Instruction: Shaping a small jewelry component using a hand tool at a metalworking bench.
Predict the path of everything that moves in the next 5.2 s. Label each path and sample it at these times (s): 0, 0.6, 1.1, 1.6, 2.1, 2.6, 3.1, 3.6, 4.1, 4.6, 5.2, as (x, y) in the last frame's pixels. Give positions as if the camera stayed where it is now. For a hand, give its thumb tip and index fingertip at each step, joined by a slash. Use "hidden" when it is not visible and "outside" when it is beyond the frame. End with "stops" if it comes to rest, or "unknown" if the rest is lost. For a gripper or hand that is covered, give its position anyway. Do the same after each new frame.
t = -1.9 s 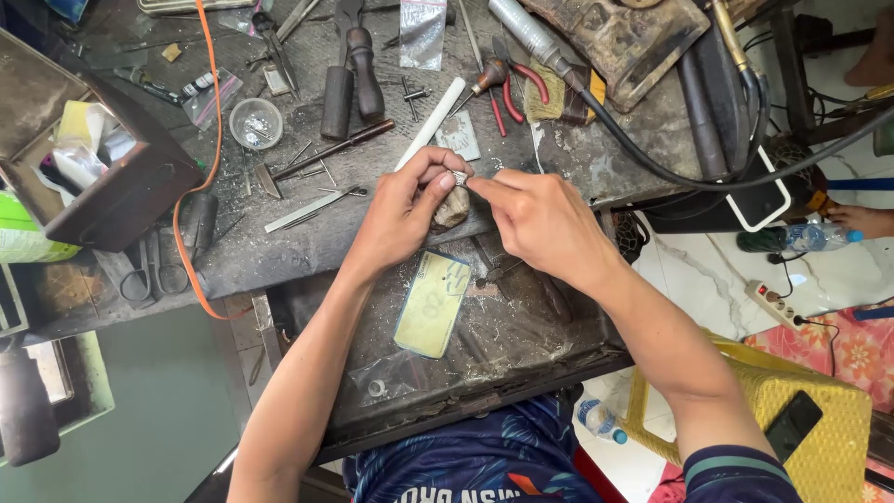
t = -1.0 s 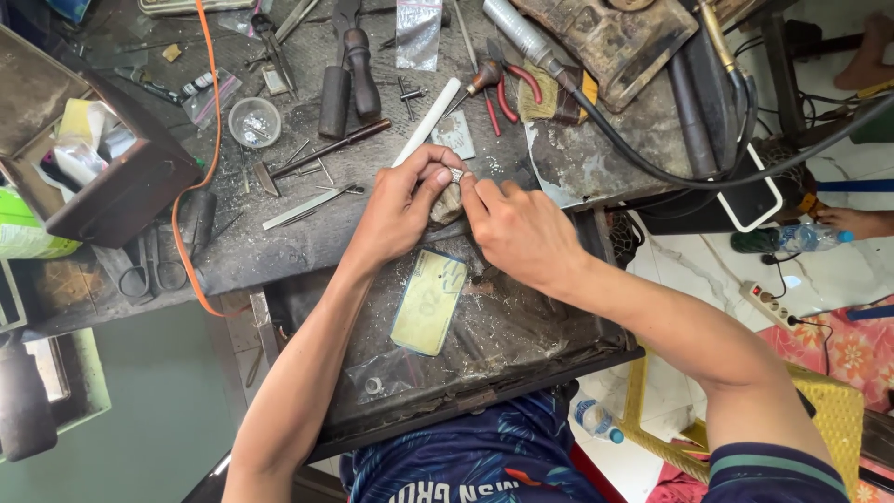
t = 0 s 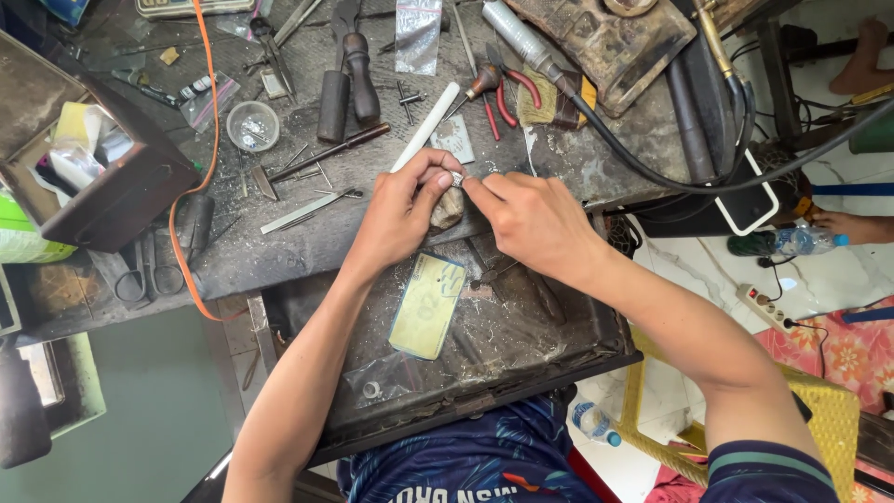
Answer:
small metal hand tool: (462, 179) hidden hidden hidden (506, 169) (501, 171) (498, 178) stops
right hand: (491, 195)/(470, 184) (511, 169)/(491, 152) (470, 145)/(452, 137) (504, 143)/(483, 136) (529, 185)/(511, 175) (518, 185)/(506, 179) stops

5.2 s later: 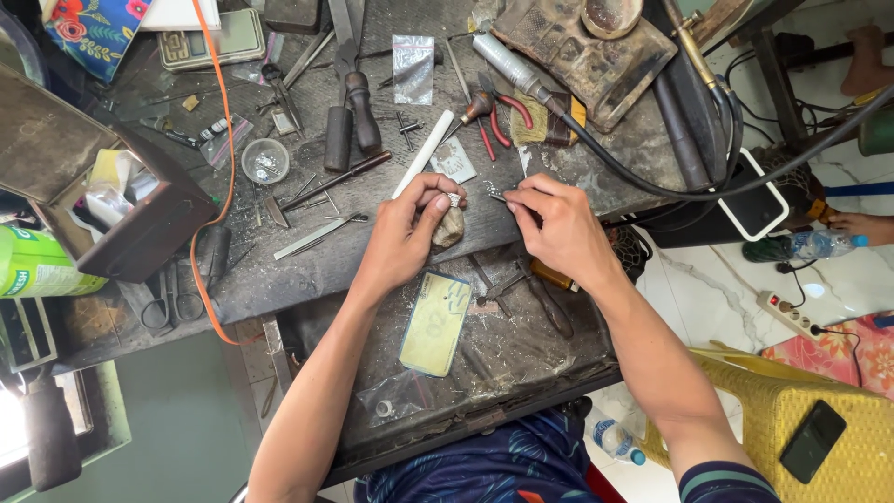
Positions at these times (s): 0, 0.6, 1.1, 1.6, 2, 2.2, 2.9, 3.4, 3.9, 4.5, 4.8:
small metal hand tool: (499, 198) (472, 206) (460, 204) stops
right hand: (513, 202)/(505, 202) (485, 212)/(470, 211) stops

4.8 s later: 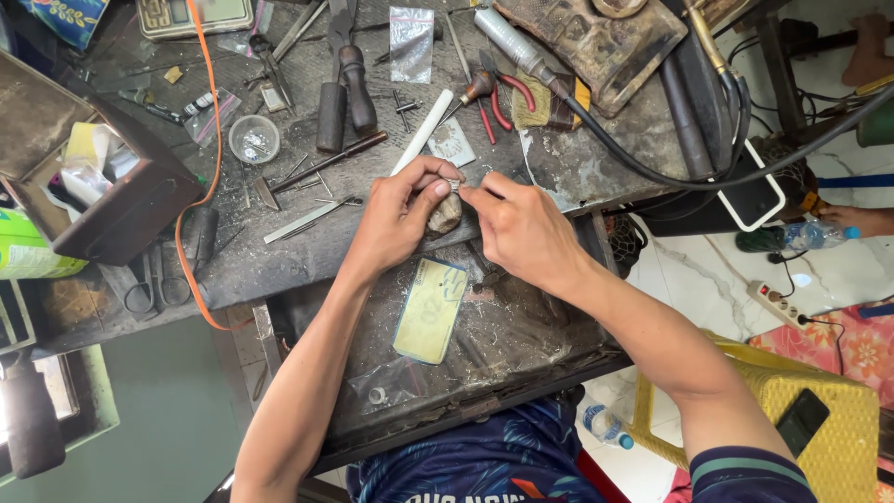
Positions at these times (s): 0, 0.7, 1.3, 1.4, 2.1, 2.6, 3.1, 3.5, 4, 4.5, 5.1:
small metal hand tool: (460, 187) (459, 190) hidden hidden hidden (501, 175) (489, 161) (484, 161) (485, 157) (497, 163) (489, 163)
right hand: (484, 202)/(463, 196) (482, 203)/(462, 196) (494, 167)/(474, 160) (491, 161)/(473, 154) (478, 152)/(454, 147) (523, 191)/(505, 183) (509, 172)/(494, 165) (503, 171)/(490, 166) (504, 169)/(492, 162) (518, 170)/(504, 165) (505, 171)/(494, 167)

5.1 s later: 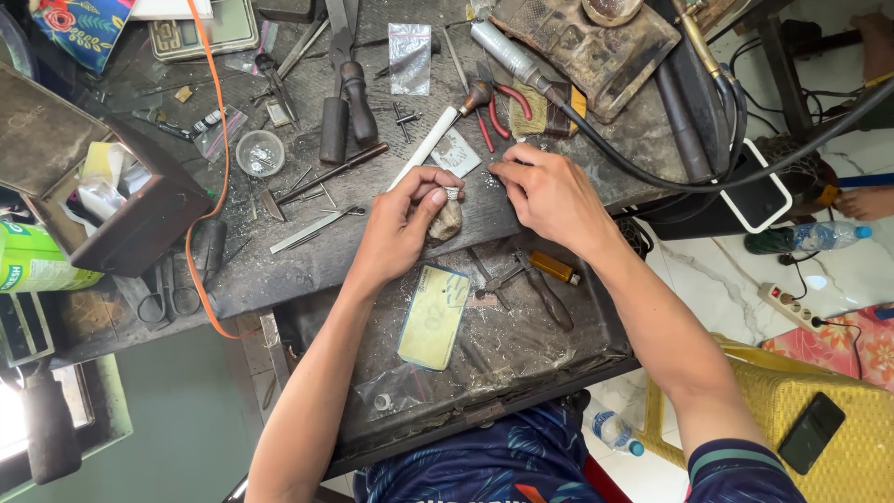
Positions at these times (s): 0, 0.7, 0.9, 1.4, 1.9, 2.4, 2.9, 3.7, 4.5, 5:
small metal hand tool: (489, 170) (485, 181) (473, 192) (461, 197) stops
right hand: (504, 178)/(494, 175) (500, 187)/(483, 186) (491, 199)/(473, 196) (478, 206)/(462, 203) (478, 204)/(462, 203) (480, 204)/(460, 204) (481, 208)/(463, 202) (483, 205)/(462, 200) (483, 207)/(462, 203) (483, 209)/(465, 209)

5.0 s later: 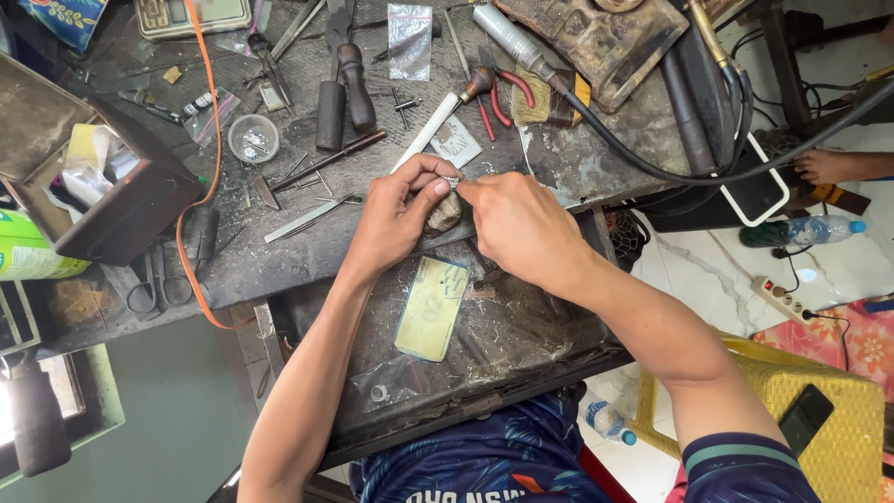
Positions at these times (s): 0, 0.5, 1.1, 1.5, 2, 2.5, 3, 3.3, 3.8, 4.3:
small metal hand tool: (458, 184) (457, 183) hidden hidden hidden (499, 162) stops
right hand: (484, 200)/(465, 200) (485, 202)/(465, 204) (496, 161)/(475, 153) (476, 139)/(460, 137) (484, 142)/(453, 127) (516, 172)/(500, 163) (506, 170)/(495, 166) stops

